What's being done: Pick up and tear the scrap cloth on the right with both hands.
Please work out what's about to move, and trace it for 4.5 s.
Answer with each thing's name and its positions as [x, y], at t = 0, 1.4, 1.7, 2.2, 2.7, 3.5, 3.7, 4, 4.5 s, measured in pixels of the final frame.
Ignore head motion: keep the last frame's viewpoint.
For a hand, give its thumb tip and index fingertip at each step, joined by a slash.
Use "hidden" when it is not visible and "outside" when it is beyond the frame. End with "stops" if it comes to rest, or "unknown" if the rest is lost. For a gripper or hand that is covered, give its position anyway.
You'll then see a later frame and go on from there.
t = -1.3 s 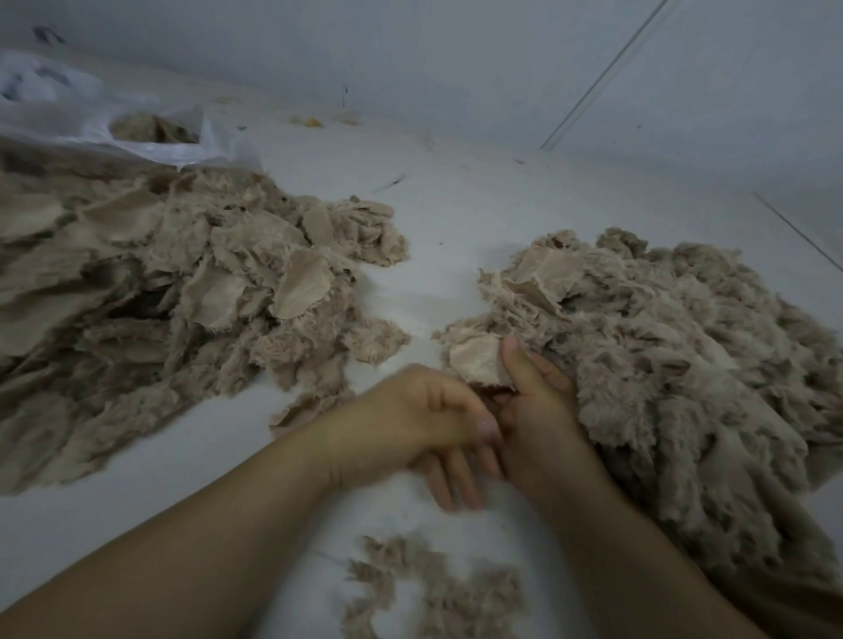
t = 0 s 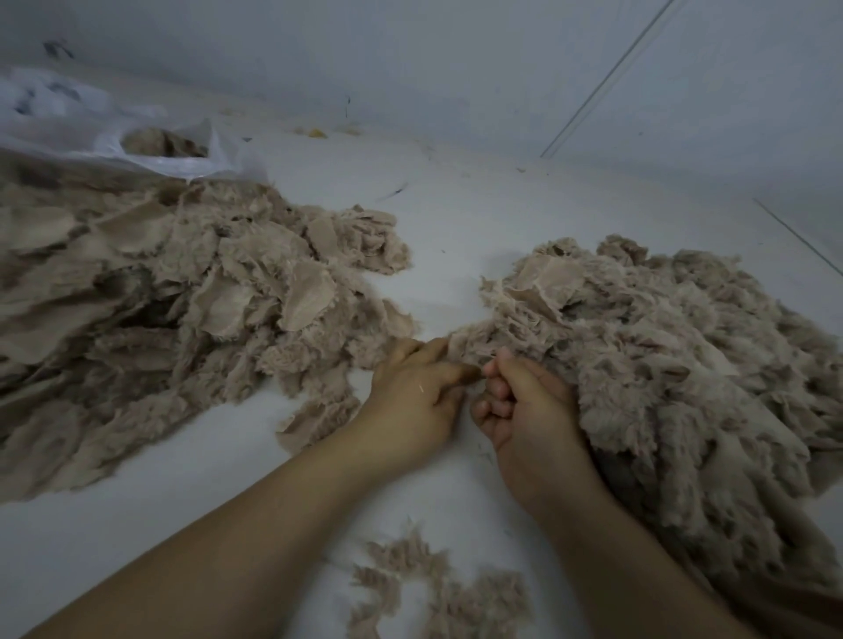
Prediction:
beige furry cloth scrap: [472, 345] [466, 351] [462, 353] [480, 353] [503, 347] [500, 357] [481, 353] [483, 356] [496, 354]
left hand: [462, 386]/[482, 369] [450, 369]/[455, 375] [459, 369]/[469, 323] [491, 370]/[500, 322] [472, 341]/[500, 342] [477, 356]/[482, 359] [432, 343]/[442, 343] [415, 328]/[424, 334] [480, 339]/[482, 351]
right hand: [494, 352]/[484, 370] [492, 353]/[475, 348] [496, 350]/[473, 351] [537, 341]/[500, 371] [537, 335]/[512, 322] [524, 346]/[520, 319] [524, 345]/[521, 318] [520, 346]/[517, 318] [520, 348]/[504, 320]

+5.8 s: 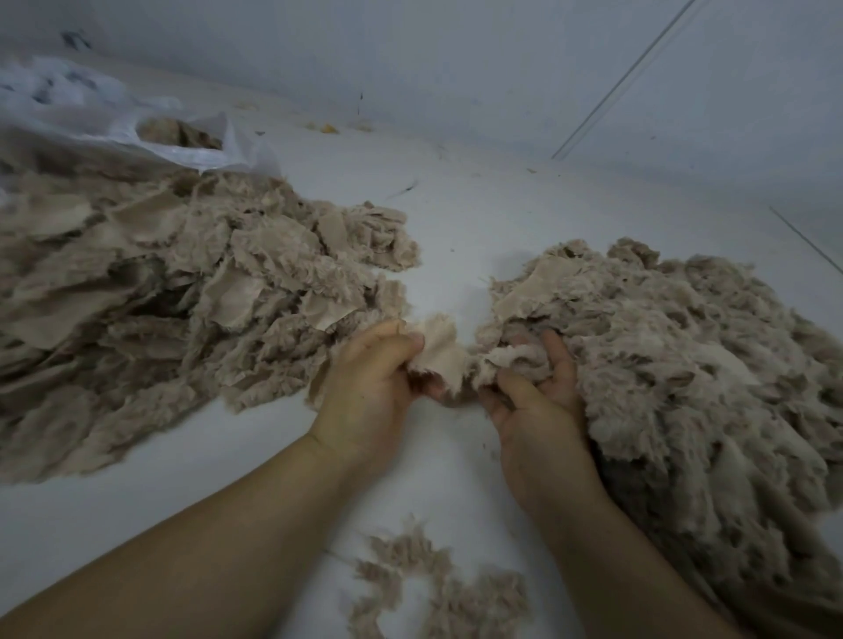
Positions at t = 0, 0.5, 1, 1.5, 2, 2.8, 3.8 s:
beige furry cloth scrap: [443, 353] [448, 365] [457, 360] [450, 352] [464, 360] [487, 396] [465, 352]
left hand: [428, 345]/[420, 356] [434, 336]/[439, 346] [447, 331]/[448, 348] [434, 319]/[440, 347] [456, 337]/[448, 363] [480, 383]/[477, 382] [448, 329]/[446, 350]
right hand: [496, 368]/[541, 320] [479, 365]/[480, 349] [479, 351]/[463, 352] [469, 354]/[452, 375] [468, 366]/[472, 387] [503, 360]/[468, 358] [504, 365]/[491, 346]

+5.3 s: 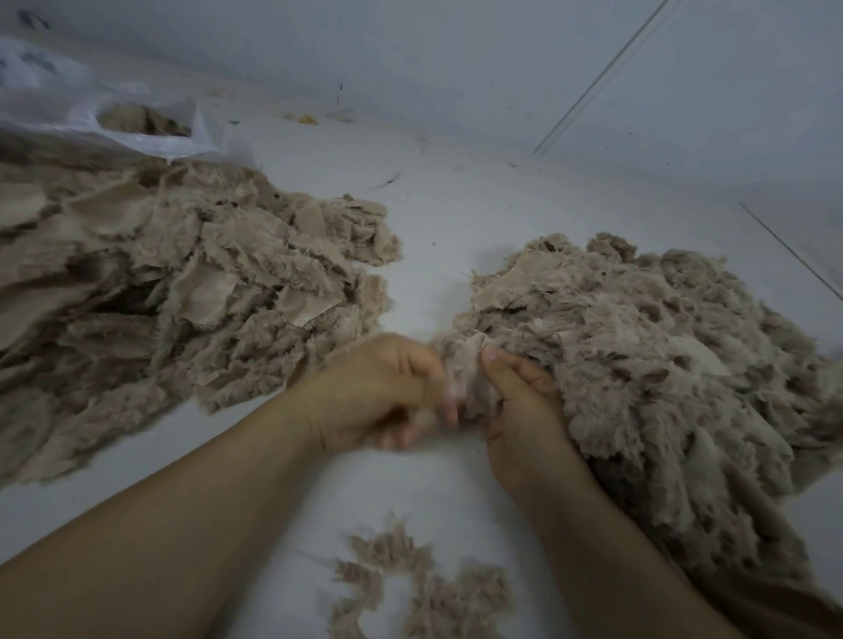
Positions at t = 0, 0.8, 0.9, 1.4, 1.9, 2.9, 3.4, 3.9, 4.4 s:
beige furry cloth scrap: [468, 369] [332, 254] [310, 257] hidden hidden hidden hidden hidden hidden
beige furry cloth scrap: hidden hidden hidden [467, 349] [459, 361] [455, 357] [450, 346] [449, 345] [458, 357]
left hand: [465, 402]/[455, 415] [397, 305]/[403, 295] [431, 343]/[420, 312] [449, 360]/[456, 360] [464, 364]/[459, 372] [477, 383]/[452, 362] [450, 352]/[445, 349] [442, 335]/[431, 351] [455, 360]/[457, 370]
right hand: [477, 352]/[467, 355] [506, 340]/[479, 355] [508, 340]/[484, 362] [488, 351]/[479, 330] [465, 373]/[453, 334] [480, 358]/[472, 326] [467, 354]/[464, 319] [469, 358]/[463, 326] [478, 356]/[465, 331]

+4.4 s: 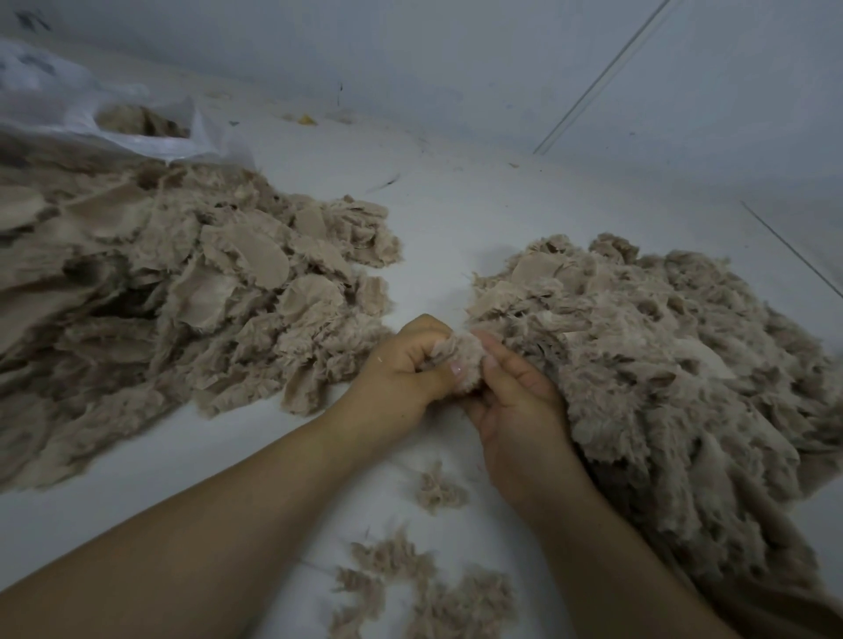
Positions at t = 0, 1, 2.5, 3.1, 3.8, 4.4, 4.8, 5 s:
beige furry cloth scrap: [460, 360] [470, 365] [449, 360] [464, 363] [457, 369] [458, 389] [420, 316] hidden
left hand: [456, 363]/[459, 373] [462, 344]/[461, 382] [424, 325]/[414, 358] [432, 337]/[442, 336] [446, 316]/[438, 369] [464, 371]/[441, 405] [408, 305]/[417, 337] [402, 306]/[392, 288]
right hand: [479, 358]/[466, 334] [466, 359]/[470, 326] [475, 366]/[502, 357] [478, 352]/[452, 359] [472, 351]/[447, 372] [472, 341]/[447, 377] [488, 349]/[474, 375] [467, 369]/[460, 382]

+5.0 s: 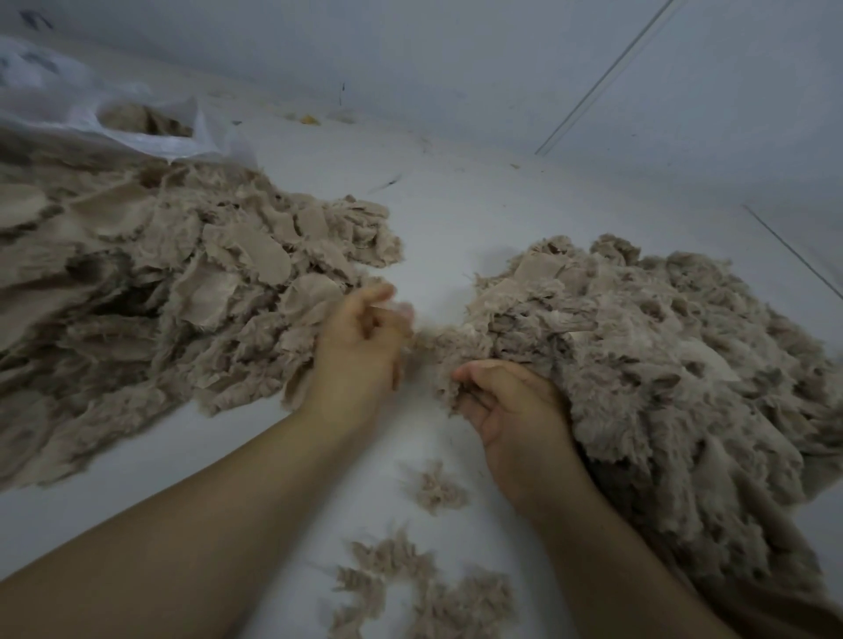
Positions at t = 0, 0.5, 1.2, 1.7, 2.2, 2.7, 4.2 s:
left hand: [404, 306]/[394, 288] [460, 360]/[450, 370] [454, 343]/[442, 364] [459, 339]/[435, 367] [478, 354]/[445, 368] [445, 375]/[448, 382] [487, 374]/[437, 401]
right hand: [469, 369]/[461, 383] [485, 349]/[465, 333] [452, 366]/[440, 372] [462, 353]/[439, 394] [475, 349]/[445, 377] [463, 355]/[448, 397] [480, 351]/[468, 378]

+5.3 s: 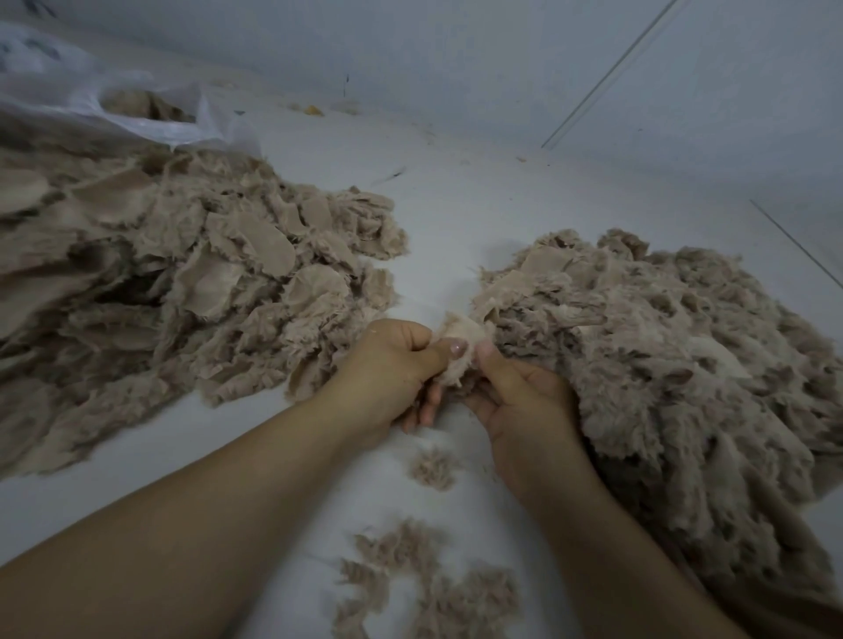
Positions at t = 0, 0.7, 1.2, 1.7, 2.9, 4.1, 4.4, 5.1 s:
beige furry cloth scrap: [461, 347] [475, 346] [297, 262] stops
beige furry cloth scrap: hidden hidden [464, 362] [466, 370] [467, 375] [460, 350] [472, 378] [450, 378]
left hand: [459, 340]/[438, 378] [483, 382]/[455, 398] [469, 347]/[453, 345] [466, 352]/[463, 362] [474, 350]/[476, 341] [455, 329]/[454, 337] [462, 351]/[472, 351] [457, 347]/[450, 362]
right hand: [472, 343]/[453, 375] [467, 362]/[457, 394] [497, 346]/[471, 346] [491, 349]/[466, 343] [476, 348]/[442, 361] [484, 338]/[460, 356] [481, 350]/[453, 358] [462, 349]/[450, 378]

